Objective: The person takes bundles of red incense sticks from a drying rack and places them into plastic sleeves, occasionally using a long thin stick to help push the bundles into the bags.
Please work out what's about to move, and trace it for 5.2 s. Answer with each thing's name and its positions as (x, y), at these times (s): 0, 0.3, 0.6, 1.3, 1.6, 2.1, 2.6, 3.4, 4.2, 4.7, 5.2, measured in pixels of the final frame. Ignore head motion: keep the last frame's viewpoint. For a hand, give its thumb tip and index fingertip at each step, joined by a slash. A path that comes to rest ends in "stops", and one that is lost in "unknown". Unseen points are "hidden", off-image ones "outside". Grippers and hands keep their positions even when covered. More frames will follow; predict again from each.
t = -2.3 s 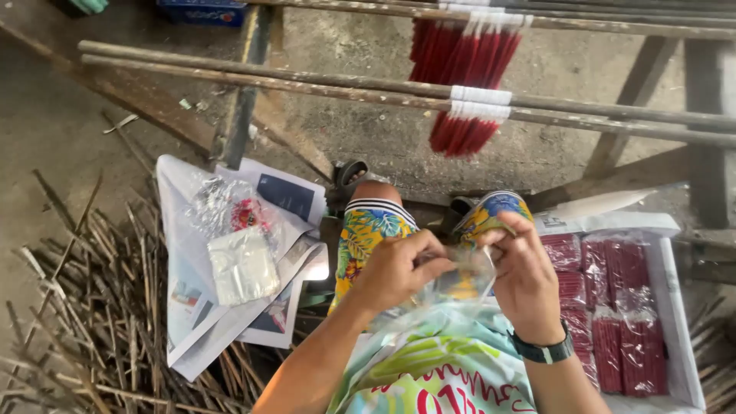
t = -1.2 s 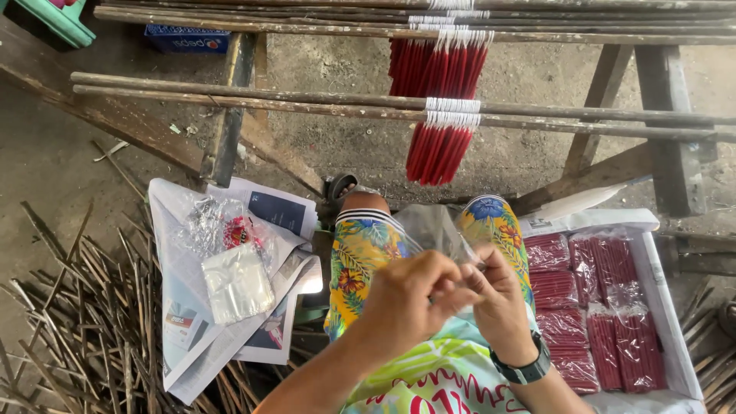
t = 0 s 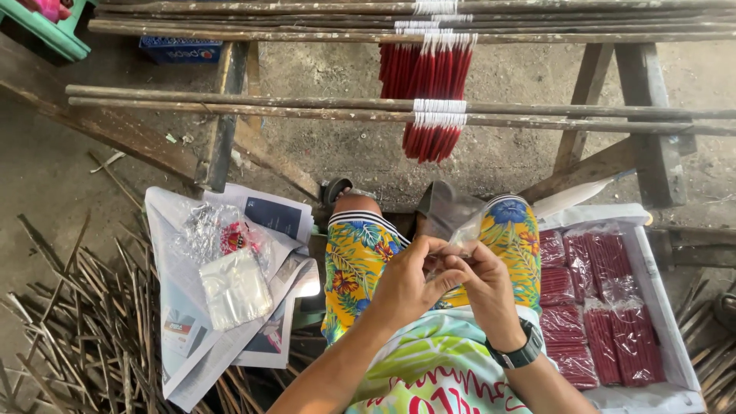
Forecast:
clear plastic sleeve: (458, 230) (450, 222) (448, 234) (435, 245) (428, 241) (432, 235) (447, 231) (437, 236) (438, 242) (439, 235) (440, 223)
bundle of red incense sticks: (432, 138) (432, 138) (432, 138) (432, 138) (441, 141) (447, 155) (439, 174) (448, 169) (442, 171) (435, 172) (435, 169)
left hand: (466, 275)/(448, 249) (443, 257)/(437, 260) (427, 240)/(423, 242) (382, 115)/(391, 127) (442, 123)/(442, 102) (473, 146)/(470, 142) (456, 189)/(457, 181) (471, 166)/(464, 161) (465, 171)/(459, 166) (457, 177)/(452, 171) (412, 173)/(435, 168)
right hand: (451, 258)/(448, 256) (452, 256)/(454, 262) (472, 240)/(480, 237) (460, 250)/(463, 247) (448, 247)/(451, 243) (454, 243)/(455, 240) (457, 224)/(454, 228) (447, 229)/(446, 233) (460, 221)/(456, 230) (455, 213)/(450, 216) (464, 205)/(464, 211)

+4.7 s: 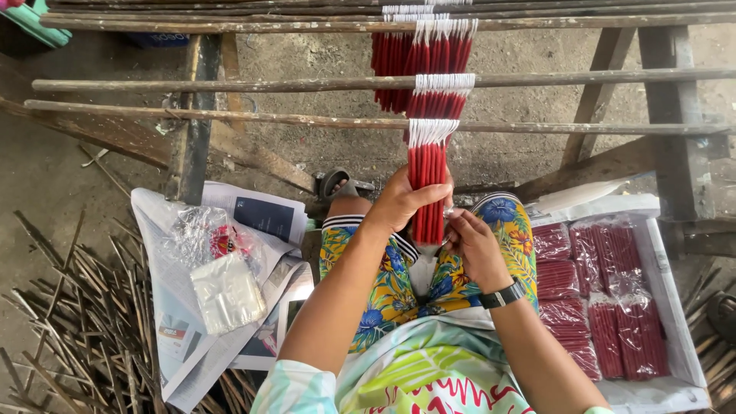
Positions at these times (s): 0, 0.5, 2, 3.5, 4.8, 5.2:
clear plastic sleeve: (437, 239) (436, 230) (422, 206) (433, 216) (428, 225) (422, 223)
bundle of red incense sticks: (429, 184) (431, 173) (427, 158) (438, 162) stops
bundle of red incense sticks: (438, 102) (438, 102) (438, 102) (394, 181) (390, 163) (390, 159)
long wooden rod: (391, 83) (391, 83) (391, 83) (380, 110) (363, 110) (364, 107)
left hand: (453, 189)/(448, 181) (406, 179)/(431, 170) (412, 213)/(417, 213) (410, 182)/(420, 170) (410, 143)/(393, 146) (420, 142)/(389, 133)
right hand: (454, 216)/(449, 219) (463, 210)/(463, 216) (449, 204)/(434, 192) (444, 222)/(440, 219) (417, 238)/(405, 212) (418, 249)/(408, 225)

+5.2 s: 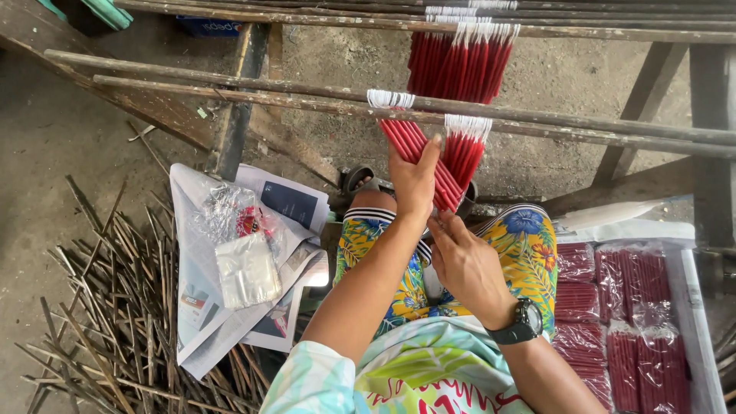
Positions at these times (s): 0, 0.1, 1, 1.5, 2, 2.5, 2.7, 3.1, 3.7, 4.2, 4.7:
clear plastic sleeve: (442, 221) (437, 222) (434, 229) (424, 221) (433, 190) (446, 169) (446, 169) (486, 277) outside (420, 372) (441, 360)
bundle of red incense sticks: (462, 159) (463, 160) (470, 161) (467, 153) (469, 151) (455, 158) (454, 161) (489, 270) outside (447, 396) (441, 359)
bundle of red incense sticks: (416, 155) (417, 156) (426, 156) (421, 149) (440, 144) (439, 149) (441, 156) (458, 267) outside (447, 406) (445, 363)
long wooden rod: (431, 117) (431, 117) (431, 117) (431, 117) (431, 117) (431, 117) (458, 117) (422, 260) outside (374, 401) (485, 384)
long wooden rod: (397, 100) (397, 101) (404, 103) (411, 99) (421, 104) (421, 104) (440, 106) (410, 202) (393, 386) (383, 352) (111, 336)
left hand: (448, 142)/(418, 130) (445, 144)/(415, 130) (455, 163)/(430, 150) (426, 160)/(423, 134) (440, 162)/(445, 133) (407, 151)/(392, 125) (402, 117)/(403, 80) (365, 217)/(335, 181) (386, 382)/(355, 355) (366, 353)/(349, 336) (149, 298)/(143, 330)
right hand: (434, 245)/(427, 221) (440, 247)/(432, 223) (443, 236)/(438, 224) (429, 220)/(426, 212) (453, 194)/(445, 181) (474, 173)/(464, 146) (472, 180)/(460, 145) (543, 369)/(514, 315) outside (427, 368)/(426, 345) (470, 340)/(468, 321)

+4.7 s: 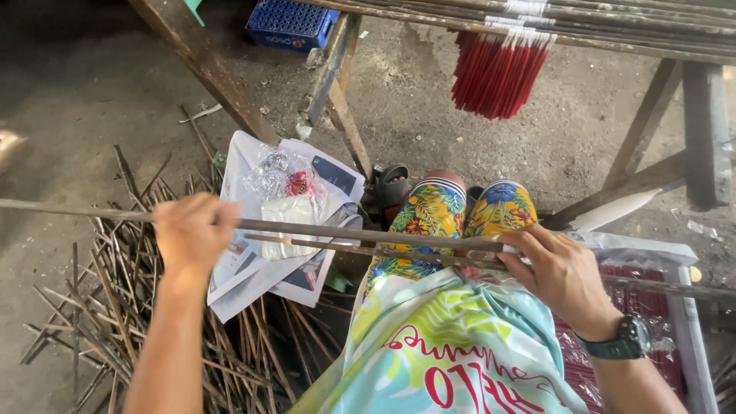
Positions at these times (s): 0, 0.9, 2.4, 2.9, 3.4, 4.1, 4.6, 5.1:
clear plastic sleeve: (474, 274) (480, 253) (492, 254) (489, 246) (500, 245) (488, 261) (483, 274) (448, 249)
bundle of red incense sticks: (474, 273) (490, 252) (496, 251) (489, 246) (509, 243) (474, 267) (478, 275) (444, 265)
bundle of red incense sticks: (481, 267) (489, 248) (496, 246) (489, 241) (510, 238) (475, 263) (478, 271) (444, 260)
long wooden rod: (517, 268) (528, 261) (212, 225) hidden hidden hidden hidden hidden
left hand: (233, 200)/(220, 227) (446, 294)/(439, 270) (164, 218)/(153, 230) unknown
right hand: (501, 255)/(500, 241) (504, 237)/(499, 232) (506, 247)/(512, 235) (505, 234)/(510, 224) (507, 239)/(506, 230) (551, 252)/(548, 250) (515, 273)/(508, 265) (441, 297)/(436, 270)

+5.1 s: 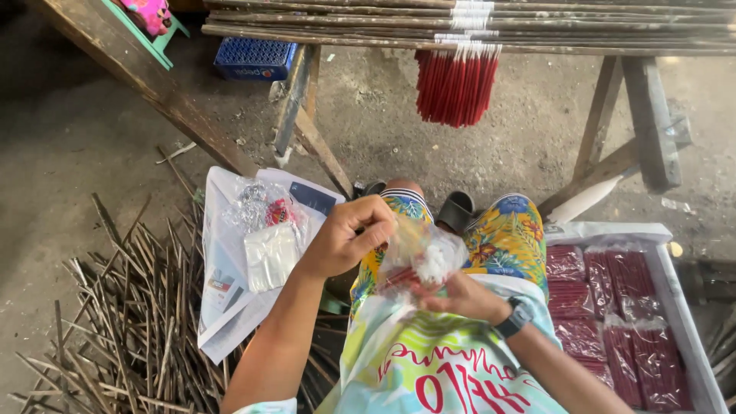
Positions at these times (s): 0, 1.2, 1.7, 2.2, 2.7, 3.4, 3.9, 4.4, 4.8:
clear plastic sleeve: (421, 260) (437, 235) (476, 230) (726, 348) (616, 267) (556, 258) (531, 267) (519, 273) (532, 256)
bundle of red incense sticks: (419, 276) (437, 248) (494, 242) (726, 348) (616, 267) (556, 258) (531, 267) (519, 273) (532, 256)
bundle of red incense sticks: (419, 271) (438, 244) (496, 239) (726, 346) (617, 266) (557, 257) (532, 266) (520, 272) (533, 254)
left hand: (395, 225)/(391, 237) (445, 241)/(429, 204) (396, 201)/(400, 207) (435, 221)/(423, 205) (431, 209)/(419, 201) (417, 208)/(411, 201) (431, 197)/(420, 197) stops
right hand: (424, 307)/(416, 280) (424, 263)/(426, 262) (488, 257)/(485, 237) outside (607, 262)/(612, 259) (526, 263)/(535, 257) (532, 277)/(540, 264) (524, 272)/(523, 271) (527, 261)/(539, 255)

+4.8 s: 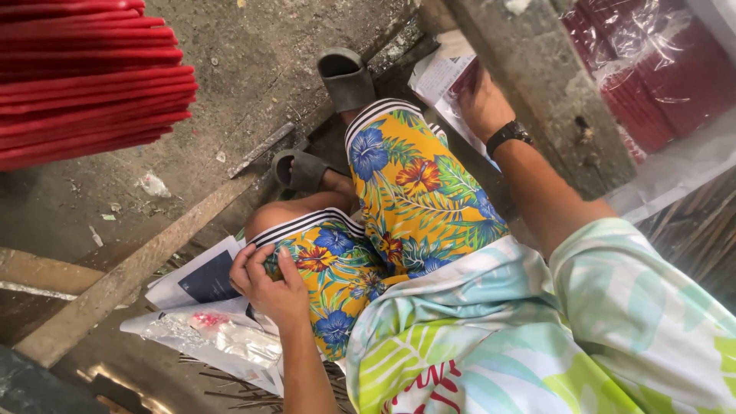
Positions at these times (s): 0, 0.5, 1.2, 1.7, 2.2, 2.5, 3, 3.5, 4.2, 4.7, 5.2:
clear plastic sleeve: (466, 83) (487, 78) (505, 78) (505, 78) (505, 78) (505, 78) hidden hidden hidden hidden hidden
bundle of red incense sticks: (466, 83) (487, 78) (505, 78) (505, 78) (505, 78) (505, 78) hidden hidden hidden hidden hidden
bundle of red incense sticks: (466, 80) (487, 75) (504, 75) (504, 75) (504, 75) (504, 75) hidden hidden hidden hidden hidden
bundle of red incense sticks: (94, 90) (94, 90) (94, 90) (88, 97) (143, 133) (164, 252) (183, 296) stops
bundle of red incense sticks: hidden hidden hidden outside (79, 211) (115, 344) (147, 339) stops
clear plastic sleeve: hidden hidden hidden hidden hidden hidden outside (246, 358) outside outside outside
left hand: (279, 249)/(270, 249) (274, 259)/(265, 257) (261, 299)/(250, 295) outside (6, 222)/outside (95, 357)/(36, 344) (221, 354)/(230, 349) (253, 350)/(257, 346) outside outside outside
right hand: (465, 92)/(475, 67) (509, 84)/(511, 58) (486, 93)/(480, 78) (365, 273)/(355, 256) (363, 263)/(355, 248) (365, 266)/(357, 251) (380, 248)/(366, 237) (375, 250)/(365, 237) (382, 246)/(369, 234) (383, 246)/(372, 233) (387, 241)/(373, 229)

